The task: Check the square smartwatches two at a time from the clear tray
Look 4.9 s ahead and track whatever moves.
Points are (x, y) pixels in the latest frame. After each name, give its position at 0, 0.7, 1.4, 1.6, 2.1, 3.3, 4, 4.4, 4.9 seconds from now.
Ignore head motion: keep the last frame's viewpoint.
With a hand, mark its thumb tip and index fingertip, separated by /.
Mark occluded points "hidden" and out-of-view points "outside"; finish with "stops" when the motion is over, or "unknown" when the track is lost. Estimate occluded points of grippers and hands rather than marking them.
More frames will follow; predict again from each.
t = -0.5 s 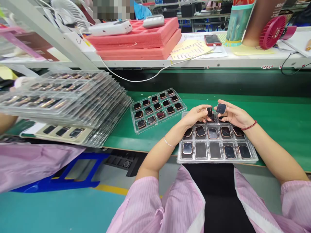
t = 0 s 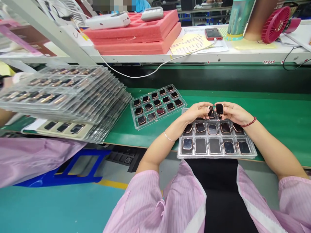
left hand: (212, 110)/(213, 106) (209, 111)/(211, 106) (210, 112)/(211, 107) (210, 112)/(211, 108) (211, 112)/(210, 109) (209, 114)/(210, 106) (210, 114)/(209, 108) (206, 114)/(210, 106) (208, 116)/(209, 106)
right hand: (222, 109)/(216, 105) (218, 112)/(214, 105) (216, 111)/(214, 108) (216, 112)/(214, 108) (214, 113)/(214, 110) (215, 115)/(213, 108) (218, 113)/(213, 107) (218, 116)/(214, 108) (218, 116)/(213, 107)

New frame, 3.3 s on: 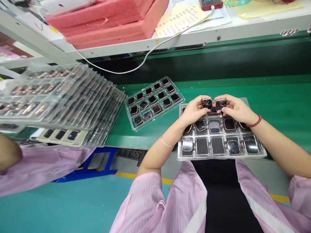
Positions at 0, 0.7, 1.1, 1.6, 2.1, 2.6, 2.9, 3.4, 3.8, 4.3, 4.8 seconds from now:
right hand: (218, 110)/(214, 102) (221, 108)/(215, 101) (220, 111)/(216, 102) (221, 111)/(214, 101) (219, 104)/(215, 101) (220, 109)/(216, 99) (221, 110)/(215, 100) (220, 107)/(215, 103) (219, 107)/(215, 103) (219, 108)/(215, 98) (220, 110)/(214, 100)

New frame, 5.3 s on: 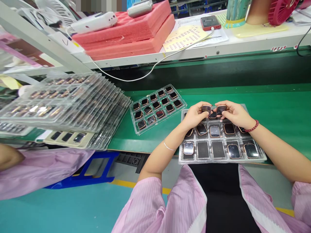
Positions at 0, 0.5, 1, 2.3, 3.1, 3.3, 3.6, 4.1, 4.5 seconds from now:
left hand: (209, 114)/(211, 106) (210, 115)/(211, 106) (206, 117)/(211, 103) (211, 115)/(209, 102) (212, 111)/(208, 110) (209, 107)/(207, 111) (205, 103)/(207, 110) (210, 107)/(208, 110) (211, 113)/(209, 107)
right hand: (220, 115)/(214, 106) (220, 116)/(214, 107) (221, 115)/(214, 105) (220, 118)/(212, 108) (219, 115)/(212, 108) (219, 111)/(212, 109) (218, 111)/(215, 114) (219, 111)/(215, 112) (220, 114)/(213, 107)

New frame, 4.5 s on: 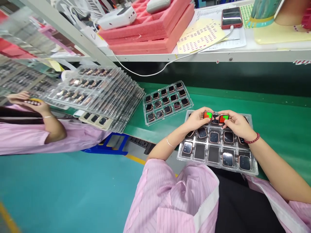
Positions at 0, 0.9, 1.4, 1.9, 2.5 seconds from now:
right hand: (222, 122)/(217, 114) (220, 124)/(218, 120) (220, 123)/(220, 120) (220, 125)/(219, 116) (222, 124)/(218, 114)

